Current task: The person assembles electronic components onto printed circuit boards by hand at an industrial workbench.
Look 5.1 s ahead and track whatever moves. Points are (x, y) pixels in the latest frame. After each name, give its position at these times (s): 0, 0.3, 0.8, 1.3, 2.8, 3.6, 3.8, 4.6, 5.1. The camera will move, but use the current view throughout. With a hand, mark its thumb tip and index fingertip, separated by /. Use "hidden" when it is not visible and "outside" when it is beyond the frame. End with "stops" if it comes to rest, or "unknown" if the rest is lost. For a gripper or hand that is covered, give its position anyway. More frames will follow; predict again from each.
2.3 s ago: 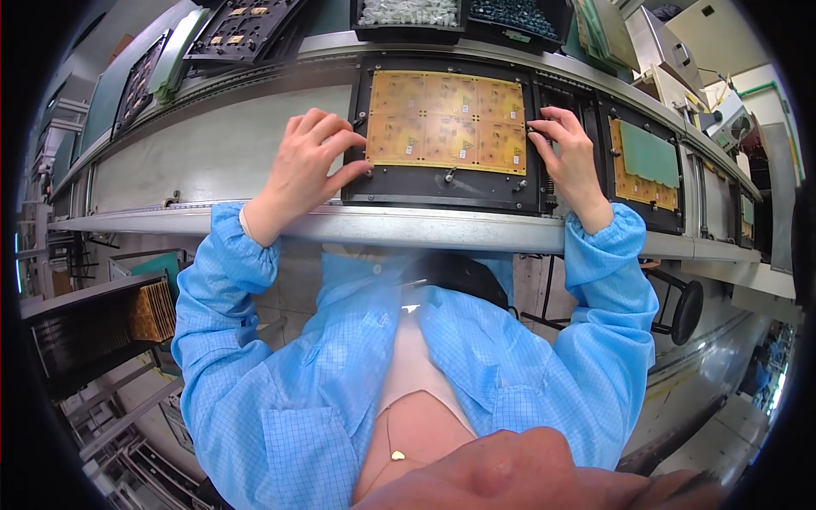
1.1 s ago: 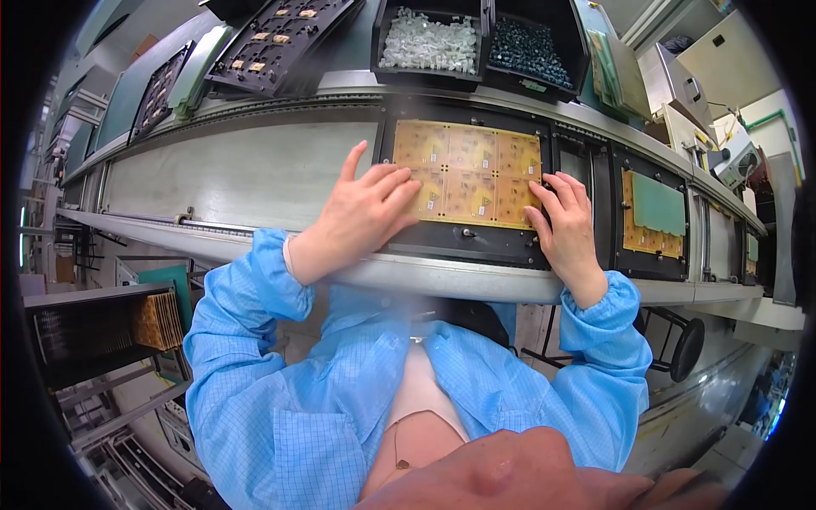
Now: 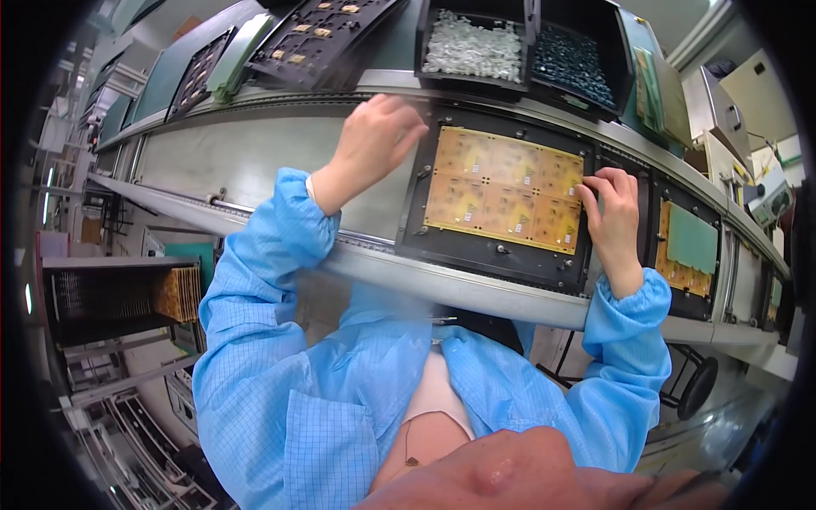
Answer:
left hand: (424, 125)/(420, 121) (437, 160)/(436, 152) (445, 177)/(444, 150) (427, 230)/(439, 201) (506, 237)/(481, 232) (447, 123)/(435, 122) (452, 127)/(437, 125) (456, 152)/(458, 133) (463, 185)/(443, 171)
right hand: (588, 184)/(592, 177) (582, 196)/(587, 183) (581, 203)/(586, 184) (575, 241)/(574, 214) (587, 227)/(593, 234) (580, 157)/(593, 166) (581, 157)/(593, 164) (537, 143)/(556, 144) (605, 170)/(619, 176)

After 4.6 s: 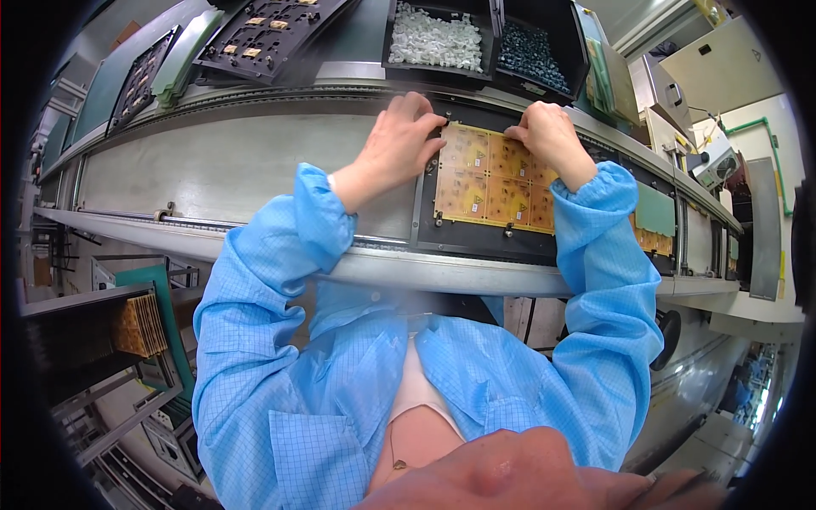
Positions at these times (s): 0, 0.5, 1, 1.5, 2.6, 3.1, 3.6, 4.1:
black carrier pallet: (498, 181) (500, 182) (435, 179) stops
yellow circuit board panel: (502, 177) (506, 177) (439, 170) stops
small white connector: hidden hidden hidden hidden (481, 129) (495, 136) stops
small dark capacitor: hidden hidden hidden hidden (524, 89) (547, 136) stops
left hand: (440, 143)/(441, 124) (451, 175)/(430, 162) (442, 47)/(441, 46) (442, 42)/(444, 38) (475, 121)/(473, 122) (486, 133)/(484, 128) (484, 139)/(482, 136) (480, 136)/(486, 130)
right hand: (511, 130)/(528, 130) (572, 152)/(583, 156) (517, 151)/(532, 143) (524, 56)/(522, 46) (522, 89)/(512, 85) (539, 131)/(526, 128) unknown

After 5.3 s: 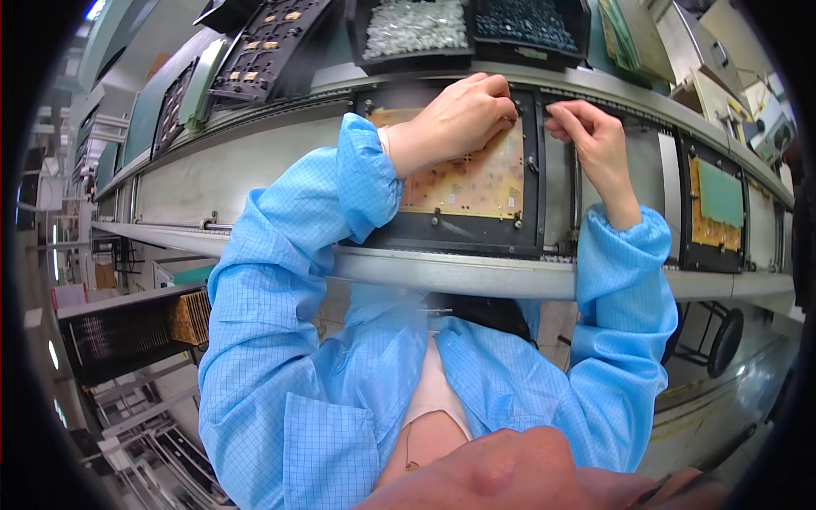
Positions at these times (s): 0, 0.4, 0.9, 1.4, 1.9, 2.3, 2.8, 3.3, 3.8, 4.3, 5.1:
small white connector: (514, 119) (535, 119) stops
small dark capacitor: (548, 108) (568, 111) (555, 109) (549, 120) (547, 126) stops
small white connector: hidden hidden hidden (454, 114) (452, 116) (453, 124) (458, 128) (481, 130) (537, 162) (542, 160) (551, 166)
small dark capacitor: hidden hidden hidden hidden hidden hidden hidden hidden hidden (574, 97) (567, 171)
left hand: (508, 120)/(509, 118) (440, 23)/(434, 18) (440, 13)/(439, 10) (454, 118)/(461, 109) (451, 120)/(458, 108) (456, 131)/(461, 123) (462, 139)/(463, 127) (481, 130)/(480, 124) (528, 159)/(530, 155) (525, 157)/(524, 153) (443, 39)/(441, 35)
right hand: (558, 108)/(549, 108) (572, 109)/(564, 128) (572, 114)/(558, 112) (557, 122)/(555, 116) (554, 123)/(555, 115) (560, 77)/(567, 77) outside (518, 13)/(514, 12) (530, 15)/(535, 16) (578, 98)/(577, 91) (584, 178)/(571, 167)

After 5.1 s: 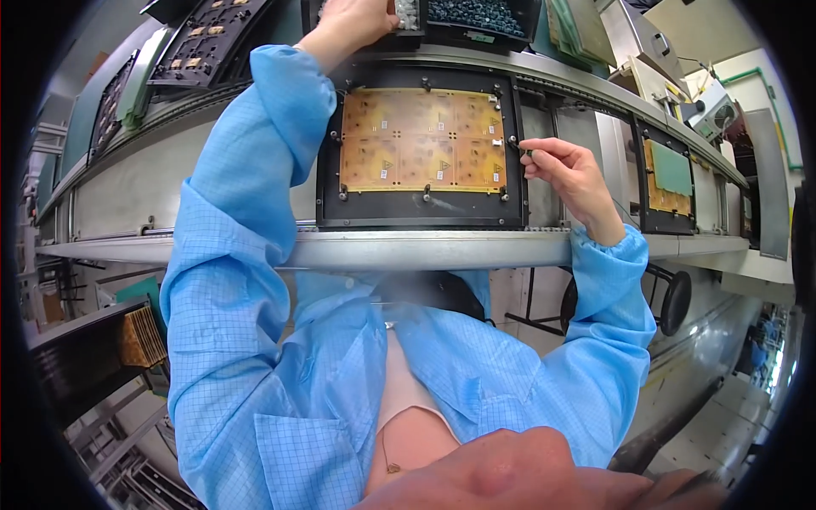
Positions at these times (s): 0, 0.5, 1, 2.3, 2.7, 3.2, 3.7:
small white connector: hidden (364, 33) (347, 56) (455, 86) (463, 86) (429, 93) (429, 93)
small dark capacitor: hidden hidden hidden outside (487, 40) (486, 91) (477, 100)
left hand: (398, 18)/(396, 14) (389, 29)/(394, 27) (394, 53)/(398, 50) (452, 93)/(448, 89) (452, 90)/(448, 90) (384, 10)/(381, 7) (380, 11)/(374, 13)
right hand: (536, 152)/(522, 143) (523, 152)/(521, 146) (521, 152)/(519, 146) (484, 1)/outside (495, 42)/(491, 35) (495, 95)/(485, 91) (484, 99)/(479, 97)

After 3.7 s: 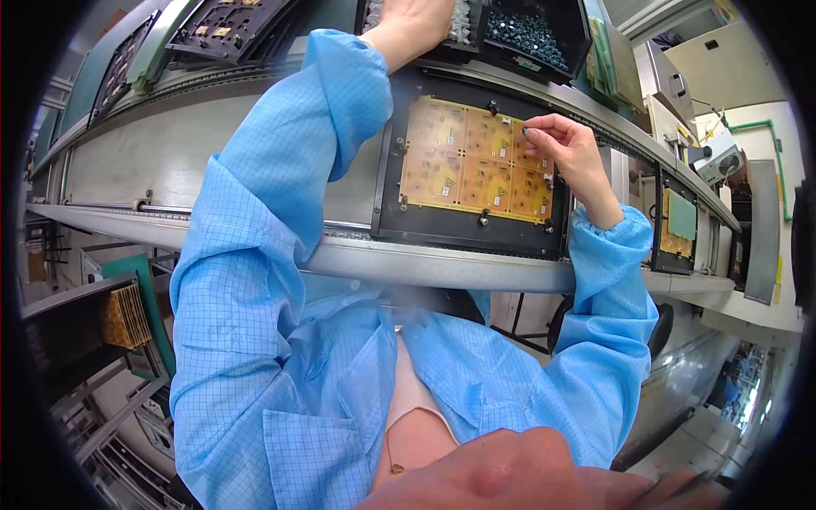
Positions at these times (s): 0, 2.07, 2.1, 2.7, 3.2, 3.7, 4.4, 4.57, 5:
small dark capacitor: (524, 129) (475, 118) stops
small white connector: hidden (438, 6) (439, 5) (432, 2) (464, 111) (459, 141) (458, 150) stops
small dark capacitor: hidden hidden hidden (547, 83) (541, 127) (459, 139) (496, 144) (499, 142) (506, 137)
left hand: (437, 15)/(430, 16) (439, 2)/(438, 5) (436, 1)/(436, 5) (424, 5)/outside (450, 108)/(458, 99) (445, 135)/(449, 124) (449, 151)/(455, 138) stops
right hand: (530, 129)/(523, 124) (517, 27)/(513, 25) (516, 27)/(512, 25) (551, 84)/(545, 72) (545, 128)/(535, 117) (453, 139)/(448, 133) (493, 141)/(488, 137) (496, 139)/(491, 134) (507, 141)/(495, 129)

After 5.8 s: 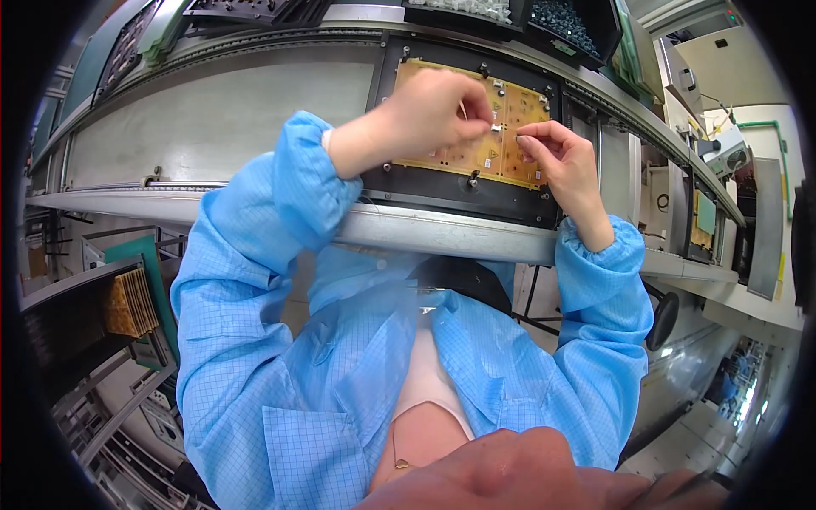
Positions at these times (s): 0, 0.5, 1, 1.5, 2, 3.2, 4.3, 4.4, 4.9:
small dark capacitor: hidden hidden hidden hidden hidden (518, 68) (487, 82) stops
left hand: (485, 129)/(482, 118) (456, 82)/(461, 75) (463, 77)/(458, 83) (458, 94)/(464, 91) (456, 77)/(459, 69) (457, 59)/(454, 58) (447, 39)/(445, 38) (445, 41)/(442, 39) (447, 32)/(441, 32)
right hand: (522, 140)/(519, 134) (524, 138)/(525, 133) (522, 137)/(526, 131) (548, 7)/outside (553, 1)/outside (521, 75)/(514, 64) (491, 84)/(495, 79) stops

